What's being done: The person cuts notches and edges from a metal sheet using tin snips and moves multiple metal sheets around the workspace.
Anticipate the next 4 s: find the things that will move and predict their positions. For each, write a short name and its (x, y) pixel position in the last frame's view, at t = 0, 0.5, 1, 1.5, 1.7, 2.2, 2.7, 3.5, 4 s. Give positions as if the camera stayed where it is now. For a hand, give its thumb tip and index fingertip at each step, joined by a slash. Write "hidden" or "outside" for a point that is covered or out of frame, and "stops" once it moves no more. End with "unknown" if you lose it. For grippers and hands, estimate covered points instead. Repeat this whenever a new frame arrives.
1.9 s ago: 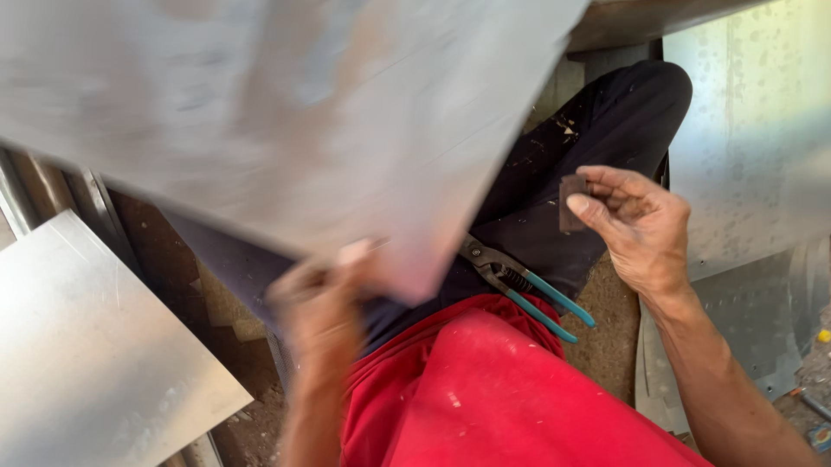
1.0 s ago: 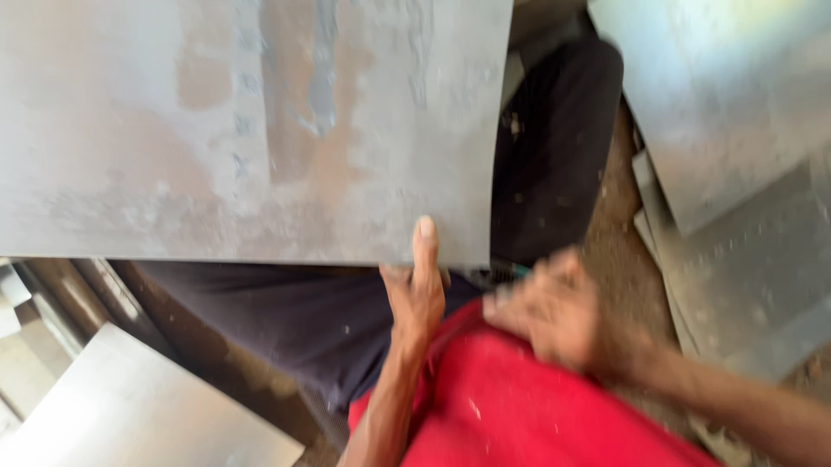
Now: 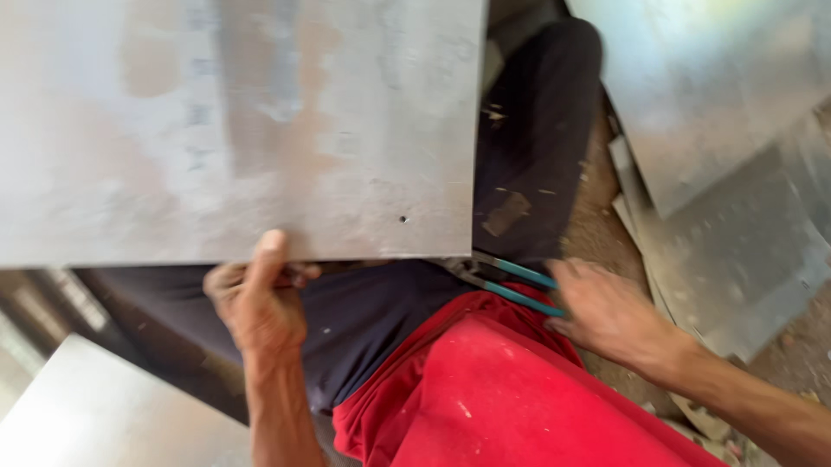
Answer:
large metal sheet with stains and ring mark: (240, 130) (378, 105) (401, 115) (381, 129) (377, 139) (282, 224) (217, 274) (228, 258) (212, 247)
tin snips with teal handles: (493, 276) (594, 339) (568, 259) (557, 245) (550, 237) (500, 291) (398, 335) (395, 335) (383, 313)
left hand: (272, 228)/(289, 254) (528, 169)/(528, 173) (553, 176)/(544, 169) (534, 181)/(525, 172) (533, 173)/(523, 166) (258, 321)/(253, 309) (287, 376)/(290, 366) (321, 375)/(325, 377) (307, 386)/(301, 386)
right hand: (547, 317)/(540, 264) (576, 344)/(578, 331) (588, 336)/(550, 299) (569, 321)/(552, 307) (556, 314)/(542, 308) (558, 345)/(515, 314) (448, 393)/(410, 361) (430, 378)/(427, 361) (431, 350)/(430, 339)

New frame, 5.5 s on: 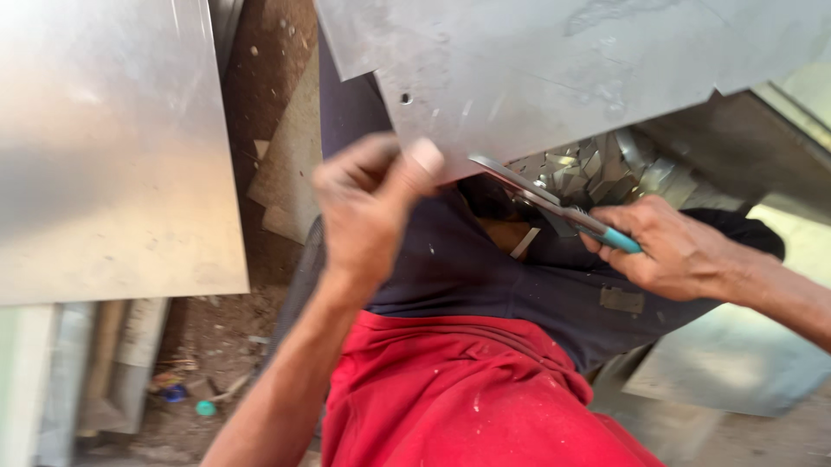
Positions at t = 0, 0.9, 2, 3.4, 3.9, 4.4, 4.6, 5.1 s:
large metal sheet with stains and ring mark: (545, 65) (730, 102) (661, 1) outside outside outside (772, 29) outside
tin snips with teal handles: (558, 210) (627, 327) (608, 288) (508, 316) stops
left hand: (428, 155)/(433, 159) (753, 274)/(751, 275) (625, 188)/(611, 177) (667, 201)/(661, 217) outside (730, 150)/(691, 168) (639, 193)/(617, 205) (681, 135)/(651, 144)
right hand: (600, 252)/(595, 244) (610, 379)/(613, 325) (598, 340)/(591, 309) (564, 348)/(568, 314) (611, 188)/(587, 189) unknown

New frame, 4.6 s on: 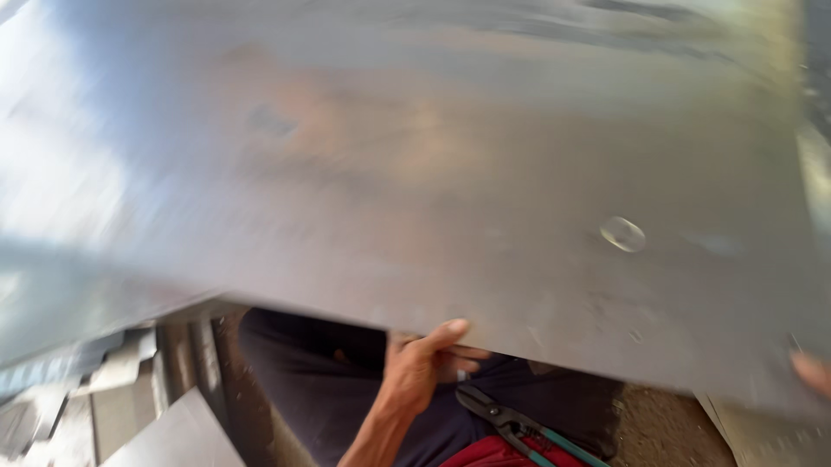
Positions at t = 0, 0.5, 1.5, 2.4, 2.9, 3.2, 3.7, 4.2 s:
large metal sheet with stains and ring mark: (428, 182) (370, 125) (370, 125) (370, 125) (370, 125) hidden hidden hidden
large spotted metal sheet: (748, 257) (748, 257) (776, 279) outside (684, 200) (541, 180) (512, 195) (542, 214)
small dark metal template: (550, 369) (550, 369) (550, 369) (550, 369) (550, 369) (550, 369) (591, 384) (731, 371)
left hand: (459, 319)/(464, 330) (441, 270)/(437, 284) (602, 325)/(596, 298) outside (729, 334)/(692, 381) (475, 324)/(479, 341) (523, 339)/(516, 342) (586, 315)/(675, 289)
right hand: (759, 332)/(754, 334) (739, 135)/(751, 115) (791, 428)/(808, 444) outside outside (766, 384)/(758, 380) (643, 403)/(646, 380) (755, 369)/(766, 357)

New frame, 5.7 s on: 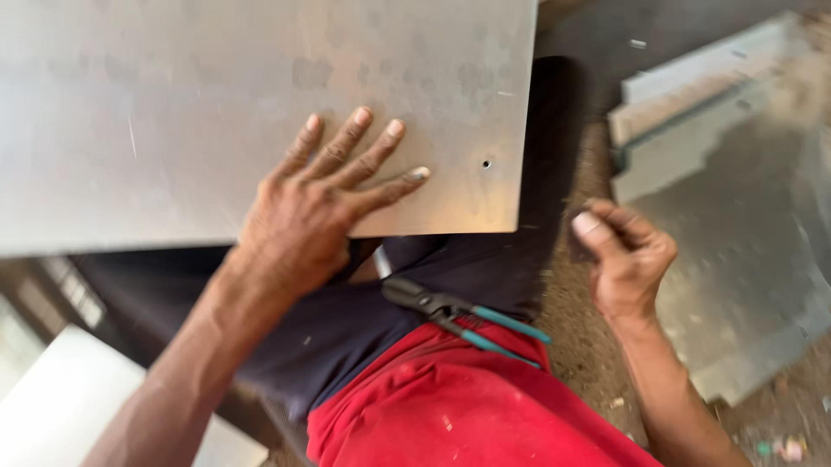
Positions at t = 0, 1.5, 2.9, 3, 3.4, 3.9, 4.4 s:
large spotted metal sheet: (253, 117) (265, 259) (346, 167) (338, 163) (327, 158) (309, 147) (307, 130)
tin snips with teal handles: (461, 317) (443, 308) (530, 260) (519, 258) (508, 225) (539, 212) (620, 260)
small dark metal template: (582, 233) (544, 242) stops
left hand: (346, 224)/(424, 166) (359, 335)/(367, 328) (483, 217)/(480, 210) (476, 223)/(474, 217) (471, 231)/(469, 226) (460, 236)/(456, 225) (524, 201)/(508, 177)
right hand: (575, 224)/(578, 208) (543, 339)/(506, 302) (524, 348)/(506, 327) (520, 344)/(501, 325) (508, 319)/(495, 305) (547, 290)/(544, 289) (581, 324)/(572, 307)

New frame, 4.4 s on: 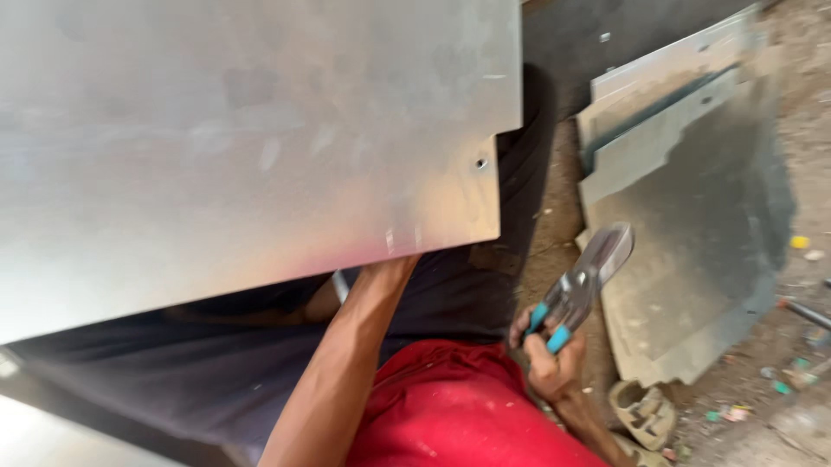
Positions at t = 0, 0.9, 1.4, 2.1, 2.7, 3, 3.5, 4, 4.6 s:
large spotted metal sheet: (247, 143) (410, 112) (267, 189) (220, 279) (224, 274) (208, 278) (161, 251) (231, 217) (217, 230)
tin snips with teal handles: (578, 288) (539, 262) (506, 316) (435, 301) (427, 310) (428, 302) (459, 305) (462, 290) (484, 289)
left hand: (485, 221)/(468, 196) (570, 201)/(560, 196) (457, 254)/(457, 246) (306, 361)/(269, 325) (319, 367)/(282, 324) (294, 386)/(271, 357) (343, 289)/(349, 274) (412, 250)/(416, 235) (379, 266)/(388, 255)
right hand: (537, 341)/(529, 324) (512, 341)/(489, 313) (518, 392)/(486, 359) (500, 345)/(452, 312) (478, 348)/(467, 334) (488, 338)/(475, 315) (479, 392)/(452, 366) (462, 373)/(452, 357) (521, 366)/(512, 351)

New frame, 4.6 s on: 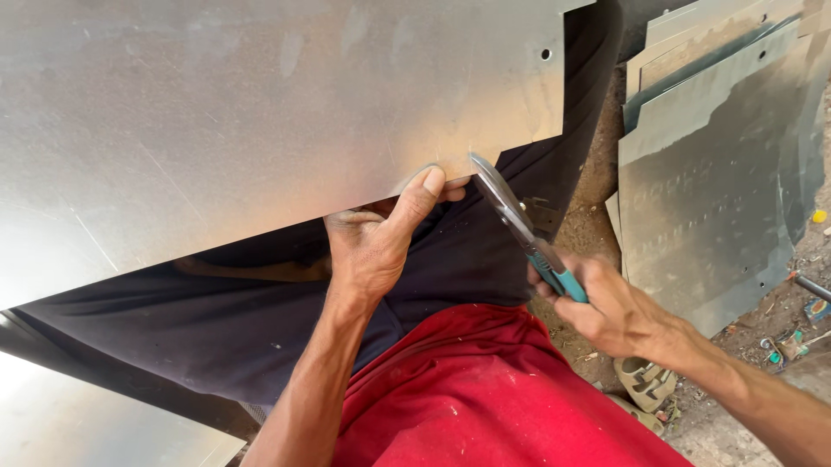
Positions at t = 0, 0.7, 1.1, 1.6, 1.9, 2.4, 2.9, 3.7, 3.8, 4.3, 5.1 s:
large spotted metal sheet: (260, 117) (290, 109) (279, 123) (281, 108) (310, 95) (289, 97) (226, 170) (213, 183) (219, 173) (205, 173) (190, 204)
tin snips with teal handles: (526, 231) (499, 226) (545, 223) (510, 235) (507, 209) (594, 299) (486, 223) (469, 245) (464, 224) (525, 209) (533, 218)
left hand: (435, 177)/(442, 169) (463, 162)/(462, 151) (446, 168)/(459, 158) (465, 156)/(462, 140) (486, 143)/(481, 127) (304, 216)/(320, 206) (321, 207)/(340, 191) (426, 170)/(424, 154) (431, 169)/(428, 153) (454, 145)/(444, 133) outside
right hand: (561, 311)/(549, 298) (491, 311)/(485, 302) (580, 301)/(562, 277) (506, 351)/(483, 298) (489, 297)/(487, 287) (560, 329)/(548, 317) (533, 308)/(501, 285) (453, 343)/(436, 316) (448, 333)/(436, 319) (551, 274)/(549, 264) (527, 275)/(512, 269)

